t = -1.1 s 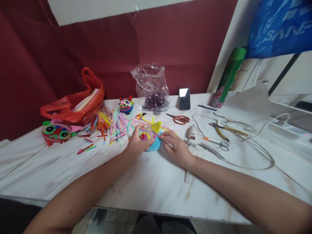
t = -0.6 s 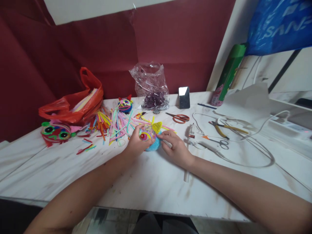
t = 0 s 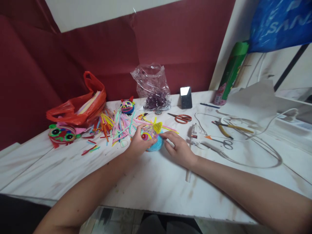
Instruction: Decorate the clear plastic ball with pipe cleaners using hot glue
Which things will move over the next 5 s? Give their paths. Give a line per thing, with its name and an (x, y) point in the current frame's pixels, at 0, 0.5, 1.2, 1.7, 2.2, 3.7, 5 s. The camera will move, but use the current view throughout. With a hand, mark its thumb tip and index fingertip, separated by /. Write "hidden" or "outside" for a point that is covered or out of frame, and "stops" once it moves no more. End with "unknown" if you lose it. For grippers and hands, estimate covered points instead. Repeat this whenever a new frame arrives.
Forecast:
right hand: (165, 142)/(157, 137) (164, 143)/(155, 137) (166, 138)/(166, 141) (166, 139)/(164, 140) (167, 138)/(164, 137) (168, 140)/(167, 144) (162, 138)/(168, 140)

